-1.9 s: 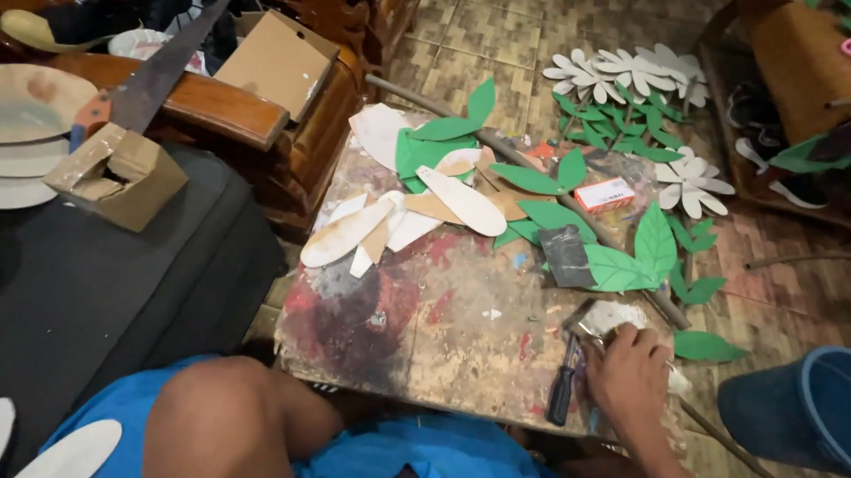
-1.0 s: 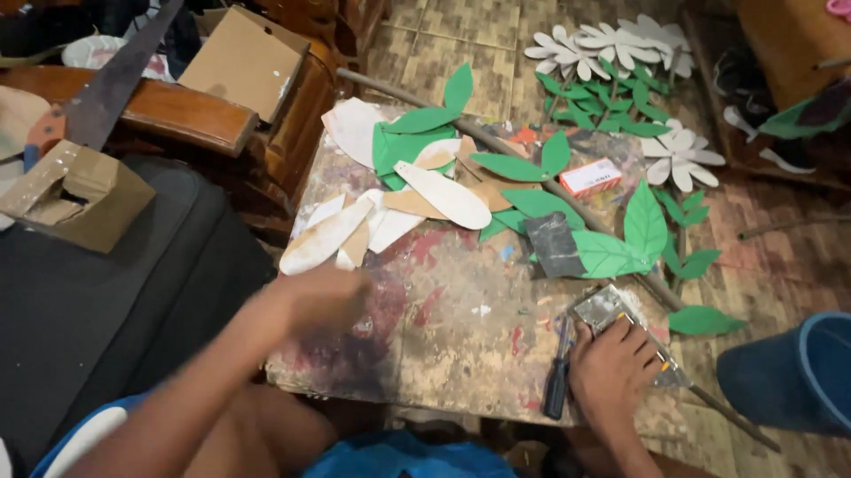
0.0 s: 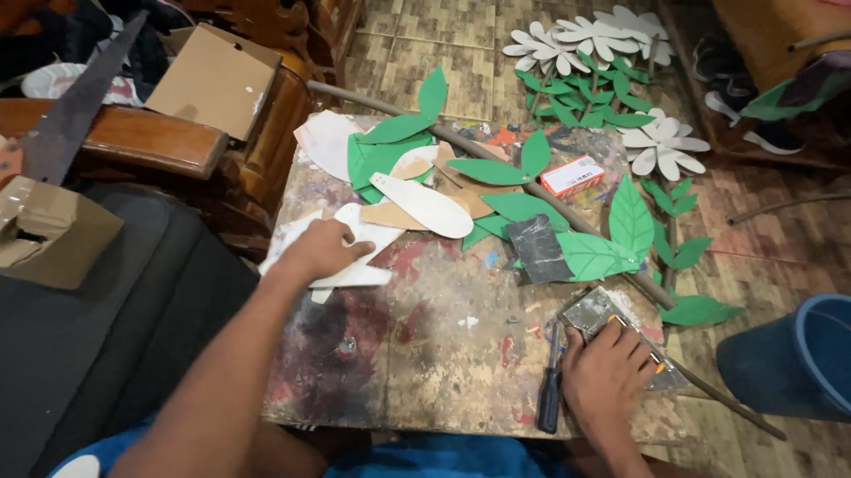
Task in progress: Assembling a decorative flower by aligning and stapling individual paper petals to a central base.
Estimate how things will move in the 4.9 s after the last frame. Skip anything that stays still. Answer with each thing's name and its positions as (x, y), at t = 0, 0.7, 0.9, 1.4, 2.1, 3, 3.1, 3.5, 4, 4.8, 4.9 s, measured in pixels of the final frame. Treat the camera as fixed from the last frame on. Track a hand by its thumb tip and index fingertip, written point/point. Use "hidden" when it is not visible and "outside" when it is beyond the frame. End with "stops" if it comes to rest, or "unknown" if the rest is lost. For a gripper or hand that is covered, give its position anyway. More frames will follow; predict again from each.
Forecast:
long white paper petal: (332, 275) (356, 244) (358, 232) (354, 382) (371, 449) (380, 460) (380, 460) (378, 453) (381, 447) (359, 399) (359, 398)
long white paper petal: (424, 206) (425, 212) (428, 216) (434, 359) (461, 412) (482, 413) (482, 414) (476, 409) (469, 409) (500, 390) (500, 390)
left hand: (368, 246)/(353, 249) (384, 210)/(366, 176) (382, 199)/(372, 184) (388, 322)/(392, 320) (408, 392)/(394, 401) (424, 429)/(416, 439) (424, 430)/(414, 438) (425, 421)/(412, 429) (418, 408)/(398, 413) (397, 437)/(415, 391) (397, 437)/(416, 394)
right hand: (572, 331)/(610, 335) (572, 331)/(611, 334) (571, 330)/(608, 334) (545, 354)/(594, 319) (490, 426)/(496, 370) (497, 444)/(482, 373) (496, 444)/(483, 372) (490, 441)/(483, 370) (480, 444)/(475, 371) (521, 428)/(509, 358) (520, 430)/(507, 360)

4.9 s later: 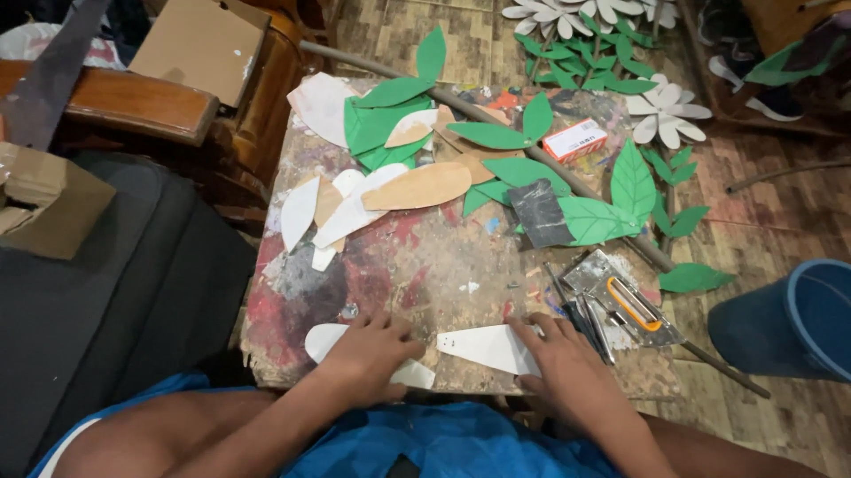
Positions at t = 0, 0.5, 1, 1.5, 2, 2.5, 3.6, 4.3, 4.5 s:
left hand: (403, 394)/(420, 353) (406, 376)/(416, 338) (412, 371)/(412, 342) (413, 371)/(413, 338) (413, 374)/(411, 344) (418, 373)/(412, 342) (430, 401)/(431, 356) (438, 415)/(445, 363) (438, 406)/(445, 362)
right hand: (521, 384)/(509, 319) (528, 391)/(505, 326) (522, 392)/(504, 331) (477, 387)/(472, 327) (455, 372)/(443, 347) (453, 371)/(442, 349) (453, 371)/(442, 348) (453, 369)/(444, 347) (525, 319)/(516, 305)

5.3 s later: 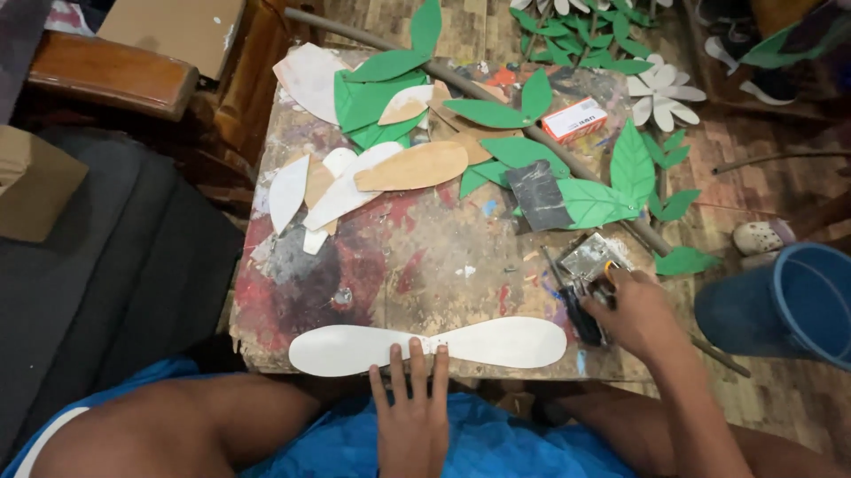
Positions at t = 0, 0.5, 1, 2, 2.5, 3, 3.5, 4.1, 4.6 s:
metal staple gun with orange grip: (614, 276) (618, 274) (643, 277) (479, 329) (454, 316) (430, 313) (429, 303) (441, 295) (561, 453)
left hand: (445, 388)/(442, 348) (446, 388)/(445, 348) (440, 394)/(444, 348) (437, 396)/(439, 351) (440, 394)/(442, 353) (444, 398)/(440, 352) (445, 386)/(442, 355) (438, 390)/(437, 350) (415, 371)/(407, 334)
right hand: (585, 301)/(606, 290) (589, 306)/(626, 302) (628, 299)/(649, 318) (491, 331)/(490, 318) (465, 290)/(482, 293) (428, 292)/(449, 293) (430, 289)/(446, 286) (462, 289)/(467, 271) (559, 442)/(542, 437)

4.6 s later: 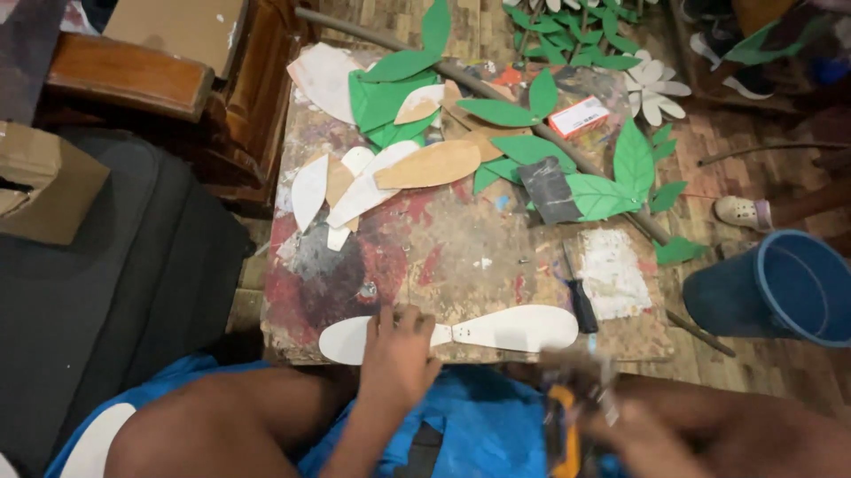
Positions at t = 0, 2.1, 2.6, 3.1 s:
long white paper petal: (379, 339) (409, 335) stops
metal staple gun with orange grip: (574, 418) (767, 445) (708, 407) (687, 316)
right hand: (571, 410)/(554, 407) (785, 456)/(724, 447) (731, 397)/(667, 394) (691, 309)/(668, 303)

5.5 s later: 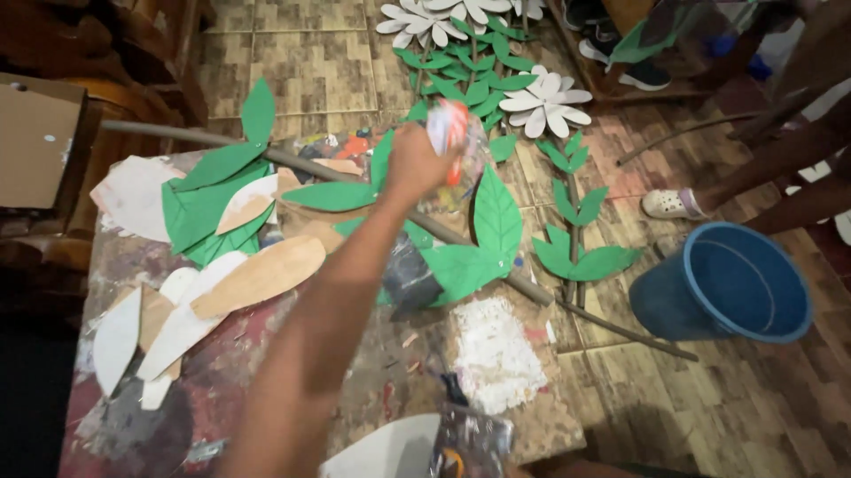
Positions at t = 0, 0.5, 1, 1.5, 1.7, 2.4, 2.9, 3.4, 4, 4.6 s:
metal staple gun with orange grip: hidden (363, 468) outside outside outside outside outside outside outside hidden
orange and white staple box: (448, 137) (259, 328) outside outside outside outside (225, 457) (191, 433) stops
strip of staples: hidden hidden hidden hidden hidden outside outside (449, 462) outside outside
left hand: (464, 155)/(428, 149) (283, 336)/(241, 268) outside outside outside outside outside/(225, 439) (364, 472)/(338, 474) outside (272, 465)/outside

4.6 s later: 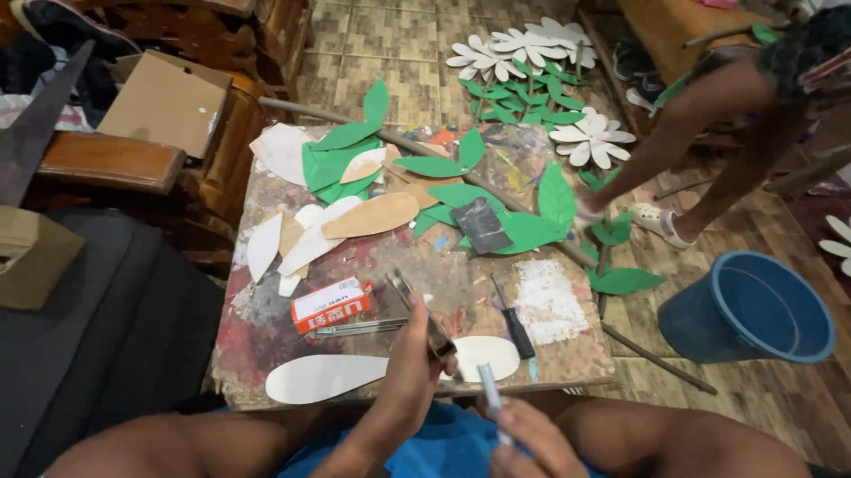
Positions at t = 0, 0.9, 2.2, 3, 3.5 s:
metal staple gun with orange grip: (420, 323) (408, 333) (306, 323) (55, 297) (133, 311)
orange and white staple box: (331, 304) (331, 304) (331, 304) (425, 257) (559, 304)
strip of staples: (492, 396) (457, 394) hidden hidden hidden
left hand: (417, 296)/(443, 332) (417, 326)/(452, 360) (340, 306)/(362, 319) (109, 319)/(166, 339) (231, 304)/(268, 328)
right hand: (499, 451)/(505, 415) (463, 449)/(461, 426) (456, 374)/(453, 365) (418, 281)/(432, 270) (475, 324)/(472, 307)

